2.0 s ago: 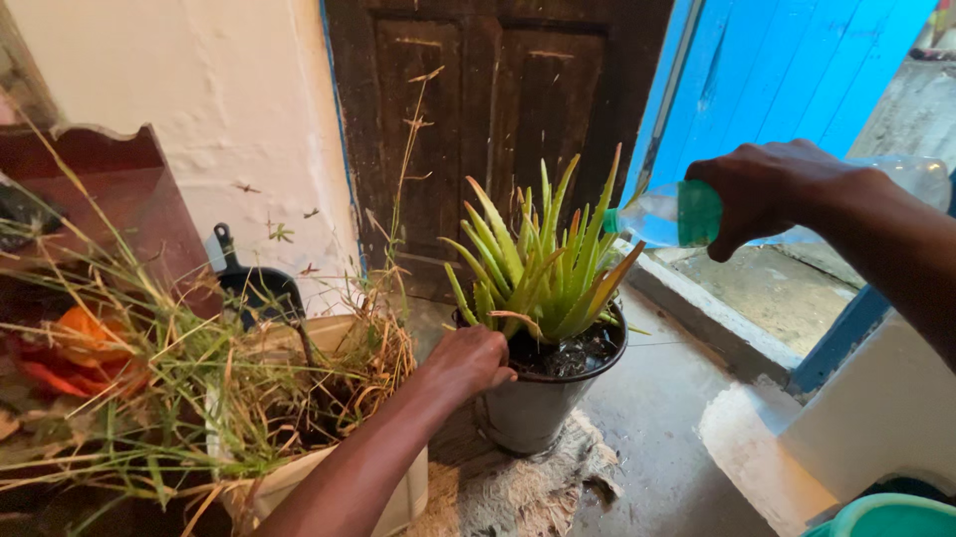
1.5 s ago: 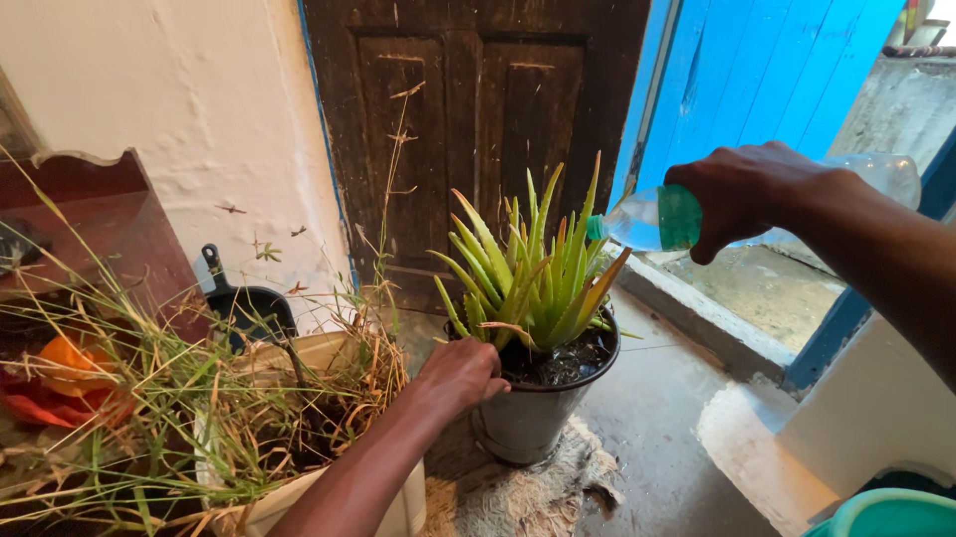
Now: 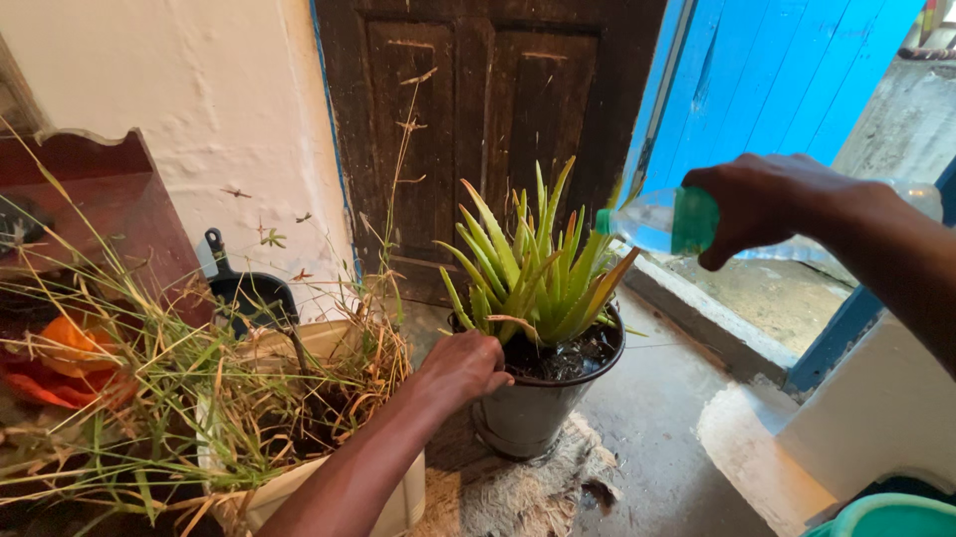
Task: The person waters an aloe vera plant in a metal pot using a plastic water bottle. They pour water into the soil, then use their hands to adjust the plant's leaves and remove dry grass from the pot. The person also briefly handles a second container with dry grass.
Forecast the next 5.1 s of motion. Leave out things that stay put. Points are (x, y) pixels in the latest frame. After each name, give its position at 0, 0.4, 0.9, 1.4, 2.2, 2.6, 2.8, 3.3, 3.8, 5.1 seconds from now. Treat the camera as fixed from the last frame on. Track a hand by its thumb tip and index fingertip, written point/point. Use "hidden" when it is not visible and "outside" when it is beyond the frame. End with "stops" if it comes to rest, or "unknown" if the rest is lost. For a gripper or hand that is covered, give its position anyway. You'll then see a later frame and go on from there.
clear plastic water bottle with green cap and label: (762, 224) (714, 244) (735, 279) (753, 306) (744, 344) (737, 341) (735, 339) (733, 337) (726, 335) (724, 330)
right hand: (706, 270)/(691, 210) (668, 267)/(678, 202) (683, 296)/(701, 240) (715, 327)/(724, 274) (695, 363)/(701, 310) (687, 370)/(685, 314) (689, 370)/(685, 314) (688, 368)/(681, 304) (684, 367)/(674, 308) (679, 359)/(673, 299)

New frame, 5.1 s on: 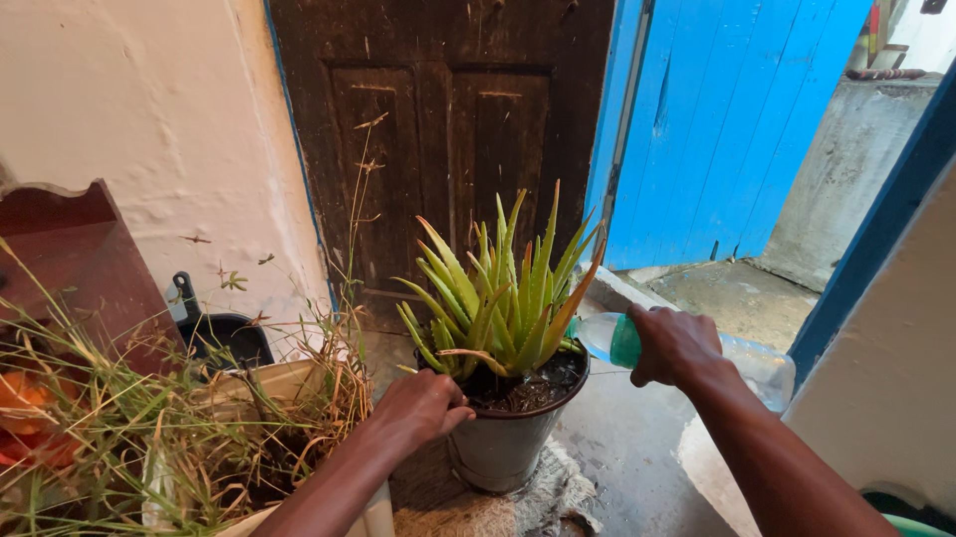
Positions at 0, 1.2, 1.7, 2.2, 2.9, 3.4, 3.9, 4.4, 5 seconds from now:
clear plastic water bottle with green cap and label: (680, 354) (636, 356) (644, 354) (655, 404) (666, 442) (661, 457) stops
left hand: (470, 419)/(458, 416) (468, 422)/(462, 408) (470, 417)/(460, 408) (465, 420)/(454, 409) (463, 419)/(451, 410) (464, 421)/(455, 410) (452, 406)/(446, 403) (426, 384)/(391, 422) (434, 385)/(396, 382)
right hand: (643, 384)/(635, 322) (596, 361)/(631, 312) (609, 347)/(654, 318) (628, 402)/(671, 388) (642, 436)/(694, 436) (643, 409)/(726, 402) (634, 286)/(632, 274) (598, 298)/(600, 282) (608, 373)/(609, 361)

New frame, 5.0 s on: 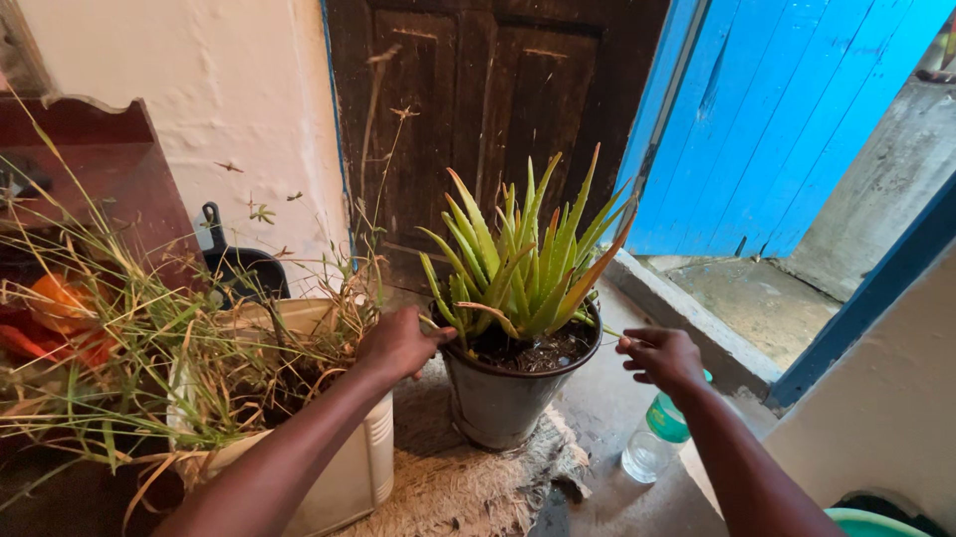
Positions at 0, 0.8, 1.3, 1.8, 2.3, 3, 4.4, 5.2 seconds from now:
left hand: (456, 332)/(419, 327) (453, 349)/(421, 339) (454, 353)/(410, 349) (449, 354)/(405, 358) (511, 327)/(505, 310) (492, 373)/(492, 369) (520, 348)/(530, 322) (514, 326)/(521, 325)
right hand: (625, 342)/(627, 332) (599, 349)/(602, 349) (603, 370)/(607, 376) (622, 319)/(616, 323) (554, 354)/(547, 351) (612, 349)/(630, 342) (552, 340)/(545, 352) (537, 328)/(529, 319)

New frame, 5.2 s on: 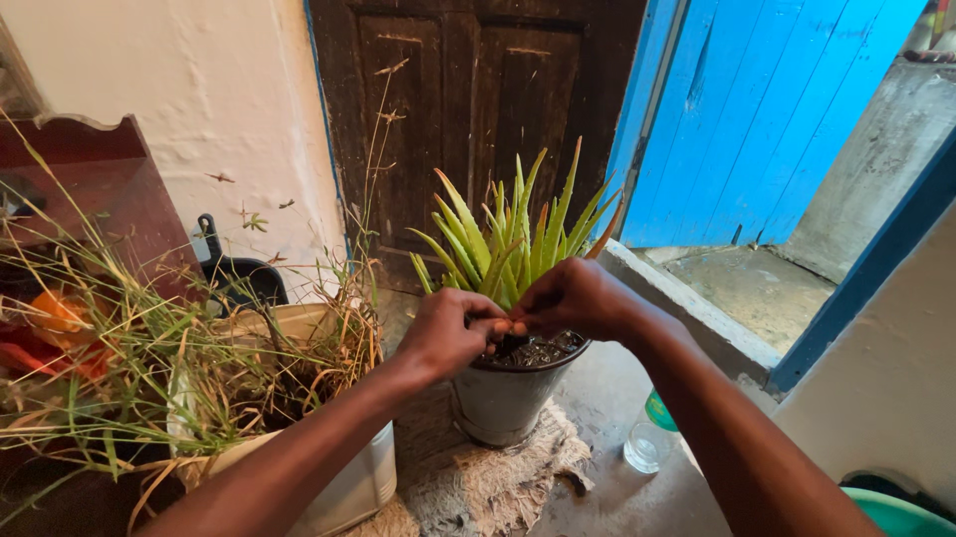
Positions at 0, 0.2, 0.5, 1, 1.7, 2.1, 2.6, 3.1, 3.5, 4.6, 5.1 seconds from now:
left hand: (502, 322)/(509, 321) (493, 310)/(497, 310) (492, 301)/(499, 305) (480, 294)/(485, 292) (501, 322)/(520, 310) (477, 336)/(504, 320) (461, 346)/(493, 335) (470, 456)/(501, 449) (506, 320)/(515, 310) (500, 340)/(508, 329) (493, 337)/(501, 326)
right hand: (525, 324)/(517, 315) (513, 324)/(512, 317) (512, 323)/(514, 311) (491, 310)/(506, 300) (511, 309)/(502, 296) (509, 314)/(497, 292) (514, 316)/(510, 298) (531, 359)/(539, 364) (521, 323)/(509, 330) (508, 338)/(509, 329) (507, 343)/(512, 335)

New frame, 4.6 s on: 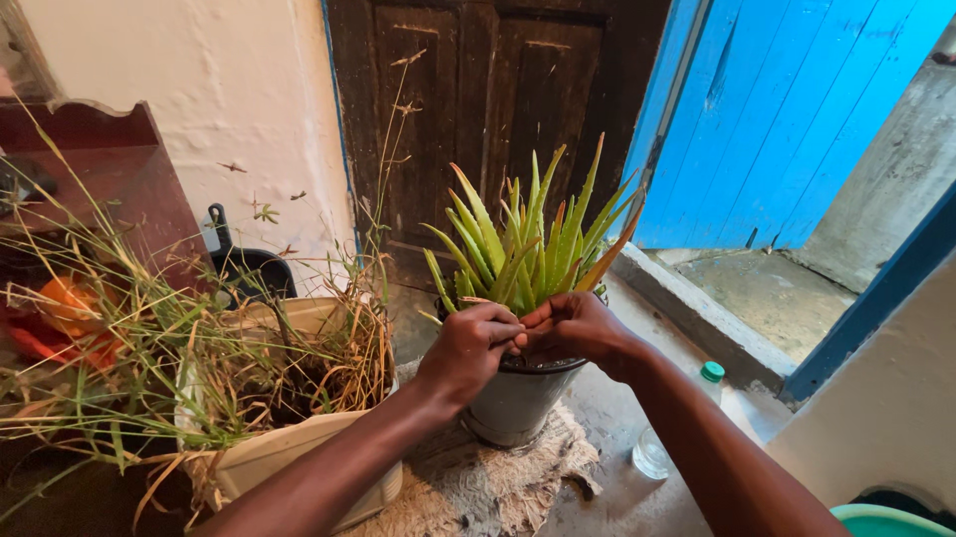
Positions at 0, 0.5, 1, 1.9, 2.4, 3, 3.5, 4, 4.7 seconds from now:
bunch of dry grass with tall seed stalks: (366, 301) (366, 301) (366, 301) (366, 301) (366, 301) (366, 301) (366, 301) (366, 301) (359, 280)
left hand: (516, 342)/(525, 331) (510, 339)/(518, 328) (503, 369)/(502, 355) (474, 342)/(453, 343) (488, 306)/(462, 278) (424, 227)/(361, 199) (463, 237)/(434, 236) (421, 227)/(420, 222) (360, 282)/(371, 236)
right hand: (524, 341)/(525, 331) (522, 345)/(528, 337) (526, 360)/(512, 353) (639, 305)/(641, 287) (559, 281)/(602, 243) (656, 239)/(640, 233) (624, 232)/(608, 227) (641, 233)/(596, 235) (368, 347)/(380, 349)

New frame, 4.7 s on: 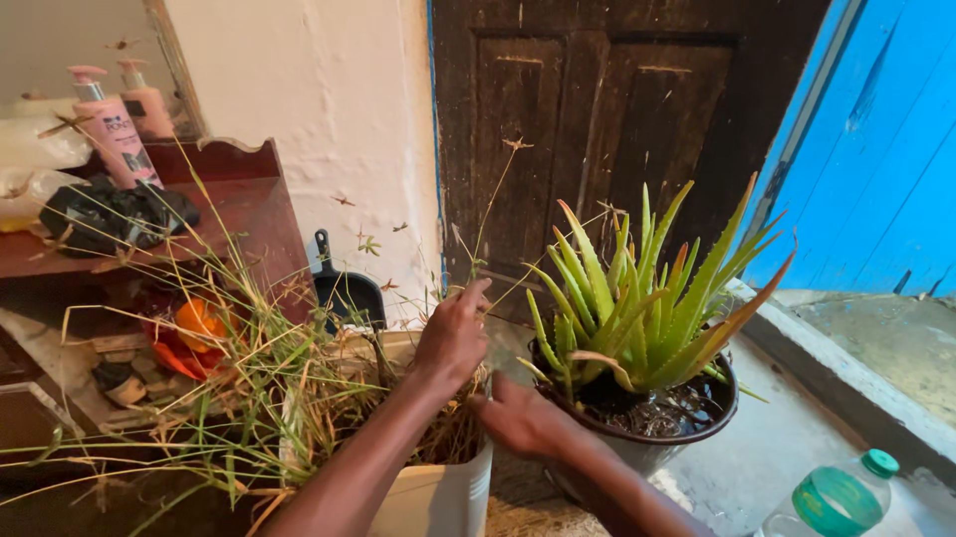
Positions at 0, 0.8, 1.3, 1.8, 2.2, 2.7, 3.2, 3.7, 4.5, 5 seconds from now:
bunch of dry grass with tall seed stalks: (463, 321) (473, 314) (446, 300) (442, 325) (436, 325) (447, 344) (446, 344) (448, 347) (446, 358) (446, 365)
left hand: (470, 329)/(484, 281) (456, 333)/(466, 293) (444, 296)/(430, 271) (427, 313)/(426, 299) (425, 324)/(425, 316) (427, 340)/(423, 340) (428, 344)/(428, 341) (427, 349)/(425, 347) (421, 358)/(418, 355) (418, 366)/(417, 358)
right hand: (475, 401)/(484, 400) (485, 319)/(466, 325) (435, 317)/(441, 287) (406, 397)/(409, 385) (423, 381)/(445, 321) (445, 391)/(486, 363) (422, 414)/(453, 361) (441, 390)/(484, 335) (468, 393)/(468, 352) (486, 449)/(456, 389)

